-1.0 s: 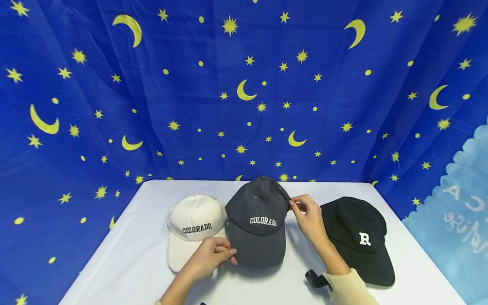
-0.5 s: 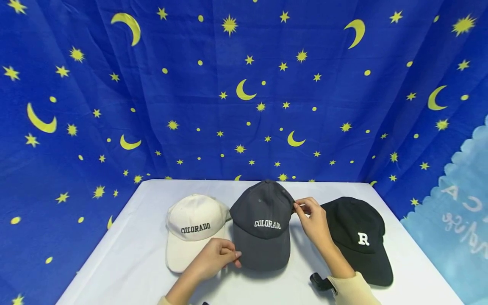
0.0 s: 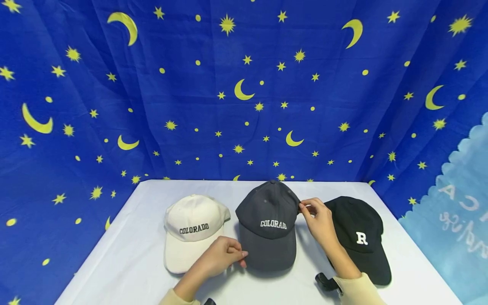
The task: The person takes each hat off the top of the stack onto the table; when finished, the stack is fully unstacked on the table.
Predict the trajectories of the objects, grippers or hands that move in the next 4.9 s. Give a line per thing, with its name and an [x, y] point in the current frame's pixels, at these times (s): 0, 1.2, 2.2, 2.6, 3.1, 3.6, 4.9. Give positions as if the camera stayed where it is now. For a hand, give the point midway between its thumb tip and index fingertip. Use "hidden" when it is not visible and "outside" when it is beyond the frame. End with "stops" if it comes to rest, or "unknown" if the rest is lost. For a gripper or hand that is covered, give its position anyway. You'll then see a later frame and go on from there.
dark gray COLORADO cap: [268, 225] [281, 229] [290, 231] [293, 229] [296, 229] stops
left hand: [243, 257] [259, 260] [268, 264] [269, 261] [273, 260] stops
right hand: [298, 205] [309, 211] [316, 212] [320, 211] [324, 212] stops

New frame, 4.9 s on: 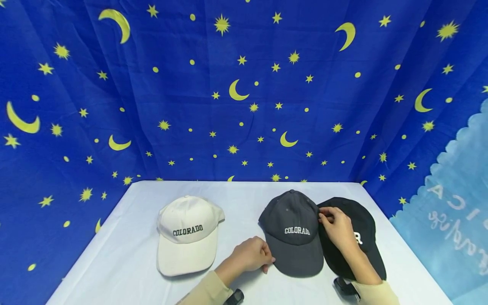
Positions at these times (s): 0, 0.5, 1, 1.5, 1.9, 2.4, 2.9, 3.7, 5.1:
cream COLORADO cap: [188, 233] [188, 233] [188, 233] [188, 233] [188, 233] [188, 233] [188, 233] [186, 233] [177, 231]
left hand: [270, 262] [261, 252] [230, 246] [206, 257] [177, 260] [161, 259] [160, 264] [155, 266] [146, 262]
right hand: [319, 213] [311, 205] [291, 198] [264, 199] [252, 198] [229, 203] [215, 210] [209, 214] [205, 212]

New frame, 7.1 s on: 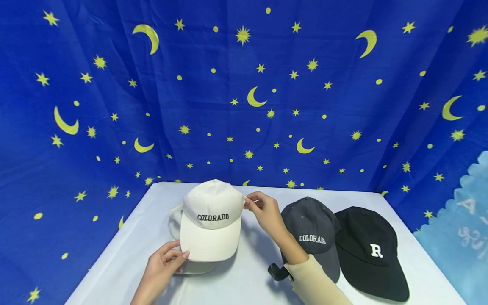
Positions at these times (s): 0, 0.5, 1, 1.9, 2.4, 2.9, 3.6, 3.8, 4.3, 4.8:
cream COLORADO cap: [212, 220] [223, 224] [231, 225] [246, 230] [252, 233] [250, 236] [247, 236] [250, 236] stops
left hand: [184, 247] [195, 251] [204, 251] [221, 256] [227, 260] [224, 261] [220, 261] [223, 262] stops
right hand: [243, 200] [253, 204] [261, 205] [275, 211] [280, 212] [276, 216] [273, 217] stops

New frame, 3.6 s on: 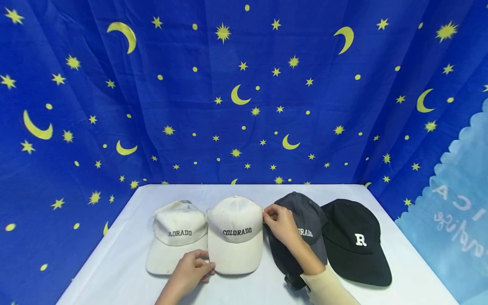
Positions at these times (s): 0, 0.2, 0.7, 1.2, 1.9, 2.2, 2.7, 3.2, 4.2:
left hand: [210, 261] [213, 262] [215, 261] [214, 261] [211, 260] [212, 263] [208, 263] [187, 256] [176, 271]
right hand: [261, 214] [264, 214] [265, 216] [264, 217] [261, 218] [261, 218] [265, 209] [246, 202] [187, 235]

